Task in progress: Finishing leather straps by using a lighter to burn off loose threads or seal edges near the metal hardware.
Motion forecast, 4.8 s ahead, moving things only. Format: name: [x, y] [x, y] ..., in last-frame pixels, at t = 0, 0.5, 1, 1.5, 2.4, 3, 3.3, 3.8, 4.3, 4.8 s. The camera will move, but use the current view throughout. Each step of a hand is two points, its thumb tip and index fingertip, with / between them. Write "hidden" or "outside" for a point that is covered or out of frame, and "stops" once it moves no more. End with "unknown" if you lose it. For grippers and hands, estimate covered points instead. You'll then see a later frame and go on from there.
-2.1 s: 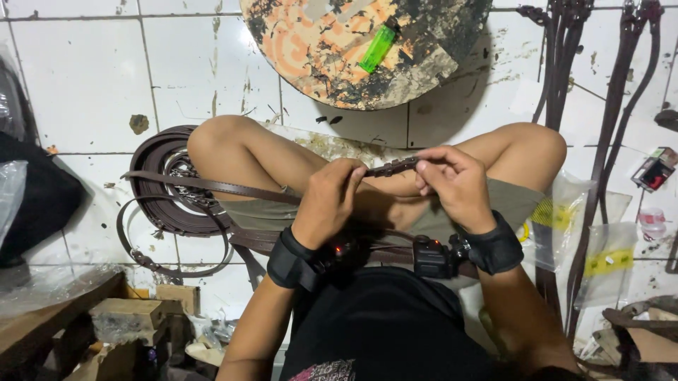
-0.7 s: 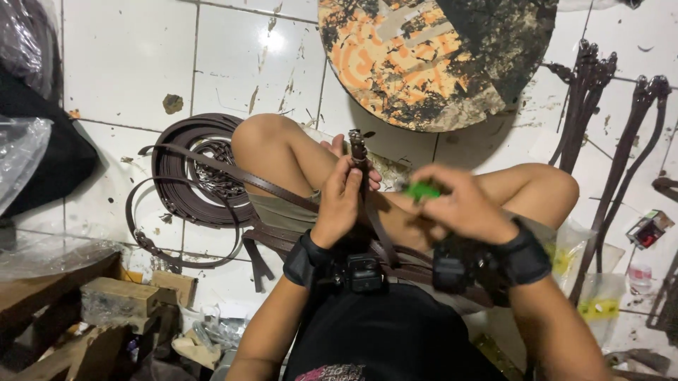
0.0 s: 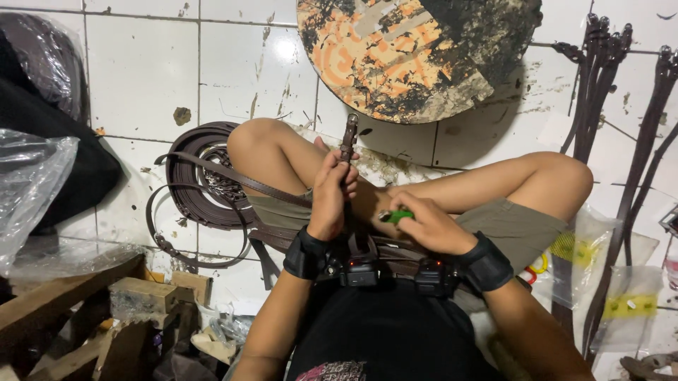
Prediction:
green lighter: [397, 216] [426, 174] [415, 191] [415, 182] [412, 186] [412, 186] [412, 186] [447, 189] [443, 202] [443, 191]
brown leather strap with metal clasp: [347, 143] [370, 146] [382, 157] [389, 163] [393, 167] [392, 167] [394, 167] [399, 175] [403, 176] [407, 181]
left hand: [347, 163]/[355, 157] [359, 160]/[374, 164] [370, 169]/[375, 176] [374, 172]/[382, 185] [378, 176]/[382, 187] [378, 176]/[383, 188] [378, 176]/[383, 188] [378, 183]/[382, 203] stops
right hand: [399, 224]/[394, 214] [422, 174]/[412, 169] [414, 168]/[408, 191] [398, 179]/[404, 193] [393, 185]/[388, 184] [393, 185]/[390, 185] [392, 187]/[391, 185] [419, 194]/[428, 186] [410, 191]/[418, 182] [413, 190]/[423, 186]

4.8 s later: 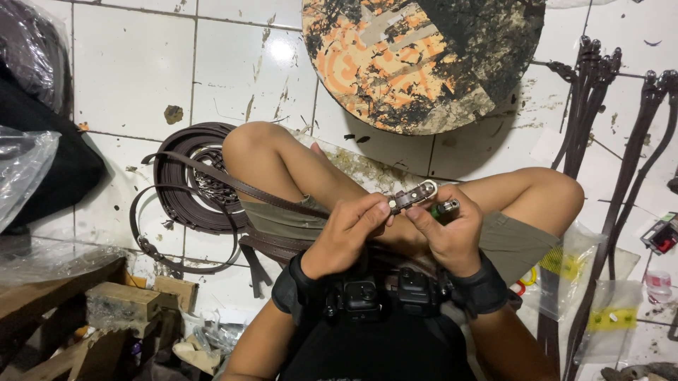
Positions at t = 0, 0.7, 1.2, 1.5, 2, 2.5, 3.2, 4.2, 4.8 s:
green lighter: [442, 210] [439, 201] [420, 209] [417, 209] [422, 206] [440, 195] [457, 189] [419, 203] [418, 204]
brown leather strap with metal clasp: [407, 199] [404, 190] [401, 189] [402, 190] [402, 190] [401, 187] [411, 186] [404, 183] [403, 184]
left hand: [382, 203]/[385, 223] [381, 200]/[383, 220] [382, 197]/[385, 216] [384, 198]/[386, 216] [383, 199]/[386, 216] [383, 199]/[388, 216] [395, 198]/[399, 187] [387, 194]/[389, 183] [386, 193]/[390, 184]
right hand: [412, 208]/[422, 204] [416, 207]/[421, 203] [402, 202]/[403, 202] [400, 205]/[398, 204] [403, 206]/[405, 202] [430, 204]/[419, 194] [438, 188]/[431, 180] [399, 201]/[407, 201] [401, 203]/[408, 202]

